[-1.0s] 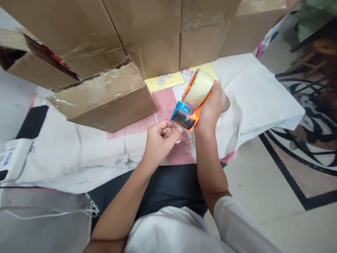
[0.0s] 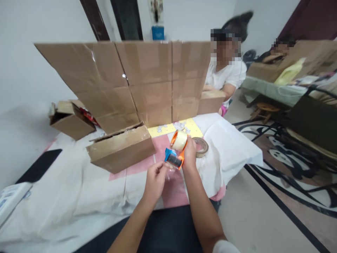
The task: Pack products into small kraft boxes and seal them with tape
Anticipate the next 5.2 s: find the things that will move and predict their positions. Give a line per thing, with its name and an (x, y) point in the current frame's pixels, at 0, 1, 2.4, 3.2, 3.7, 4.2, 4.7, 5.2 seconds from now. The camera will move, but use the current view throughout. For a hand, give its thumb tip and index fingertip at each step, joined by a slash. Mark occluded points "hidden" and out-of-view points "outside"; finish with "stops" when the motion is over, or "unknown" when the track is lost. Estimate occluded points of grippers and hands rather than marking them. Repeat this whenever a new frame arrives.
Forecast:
orange and blue tape dispenser: (177, 149) (178, 146) (192, 142) (168, 130) (167, 124) stops
small kraft box: (122, 149) (122, 149) (122, 149) (122, 149) (119, 148) (125, 147) (126, 144) (130, 142)
left hand: (167, 164)/(170, 171) (168, 162)/(170, 169) (168, 170)/(168, 172) (115, 163)/(122, 154) (105, 163)/(105, 148) (90, 152)/(90, 137) (101, 155)/(103, 144) (103, 155)/(105, 148)
right hand: (189, 134)/(185, 138) (189, 135)/(186, 139) (209, 132)/(200, 132) (159, 132)/(160, 129) (104, 153)/(113, 155) (95, 141)/(103, 143) (104, 140)/(110, 139) (116, 131)/(130, 125)

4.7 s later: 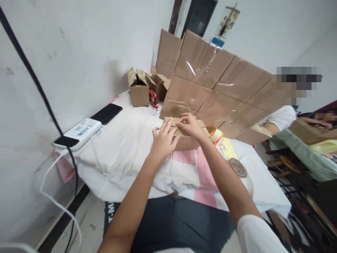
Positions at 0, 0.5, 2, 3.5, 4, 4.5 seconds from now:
small kraft box: (182, 134) (183, 134) (258, 148) stops
small kraft box: (138, 89) (138, 89) (138, 89) (125, 70) (162, 109) (199, 148)
red snack packet: (153, 98) (153, 98) (153, 98) (149, 75) (192, 105) (240, 139)
left hand: (178, 136)/(178, 128) (178, 137)/(179, 131) (182, 142)/(180, 143) (109, 80)/(112, 75) unknown
right hand: (176, 123)/(178, 125) (185, 121)/(193, 121) (256, 154)/(277, 157) (150, 90)/(150, 80) unknown

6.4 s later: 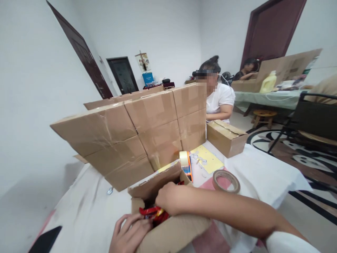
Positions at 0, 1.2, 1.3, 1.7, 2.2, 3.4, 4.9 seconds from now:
small kraft box: (168, 214) (167, 211) (165, 210) (165, 212) (167, 209) (168, 223) (171, 213)
red snack packet: (155, 213) (160, 210) (159, 210) (158, 210) (165, 208) (164, 207) hidden
left hand: (143, 239)/(151, 226) (146, 231)/(154, 205) (145, 231)/(154, 205) (141, 227)/(145, 208) (151, 233)/(153, 204) outside/(152, 226) (137, 220)/(129, 196)
right hand: (168, 208)/(164, 207) (169, 207)/(161, 207) (168, 207)/(161, 207) (169, 207)/(161, 207) (162, 200)/(154, 195) (177, 205)/(183, 199) (193, 178)/(185, 167)

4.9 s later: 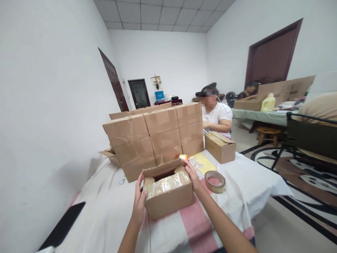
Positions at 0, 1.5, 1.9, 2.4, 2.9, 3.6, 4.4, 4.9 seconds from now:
orange and blue tape dispenser: (184, 157) (184, 157) (184, 157) (184, 157) (184, 157) (184, 157) (191, 160) (199, 183)
small kraft box: (167, 190) (167, 193) (167, 194) (167, 194) (168, 194) (168, 194) (167, 192) (162, 199)
left hand: (145, 189)/(140, 176) (149, 199)/(150, 190) (148, 200)/(150, 190) (148, 200)/(150, 190) (149, 200)/(150, 190) (149, 201)/(150, 192) (148, 201)/(149, 192) (182, 205)/(183, 193)
right hand: (185, 167)/(181, 161) (187, 172)/(180, 167) (187, 172)/(180, 167) (187, 172)/(180, 167) (187, 172)/(180, 167) (186, 172)/(179, 167) (192, 158)/(191, 159) (208, 172)/(200, 171)

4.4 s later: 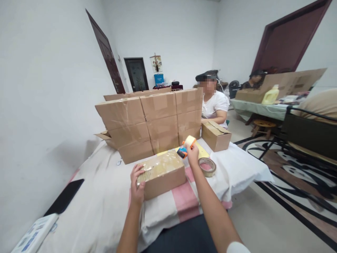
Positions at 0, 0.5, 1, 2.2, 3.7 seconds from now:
orange and blue tape dispenser: (186, 147) (192, 169) (187, 184) (195, 182) (199, 192)
small kraft box: (161, 174) (157, 181) stops
left hand: (143, 181)/(144, 173) (174, 186)/(176, 176) (183, 196)/(185, 203) (184, 213)/(174, 198) (189, 230)/(182, 209)
right hand: (188, 145)/(186, 146) (201, 159)/(194, 158) (197, 180)/(189, 187) (211, 170)/(202, 171) (209, 176)/(205, 170)

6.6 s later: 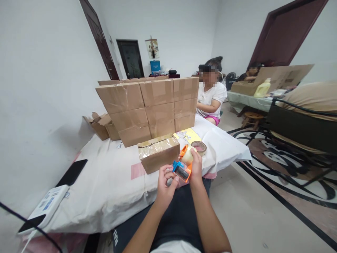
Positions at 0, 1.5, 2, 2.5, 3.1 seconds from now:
orange and blue tape dispenser: hidden hidden (190, 147) (185, 130) (179, 137)
left hand: (177, 176)/(171, 168) (178, 177)/(170, 168) (168, 173)/(166, 166) (164, 168)/(165, 170) (158, 165)/(159, 166)

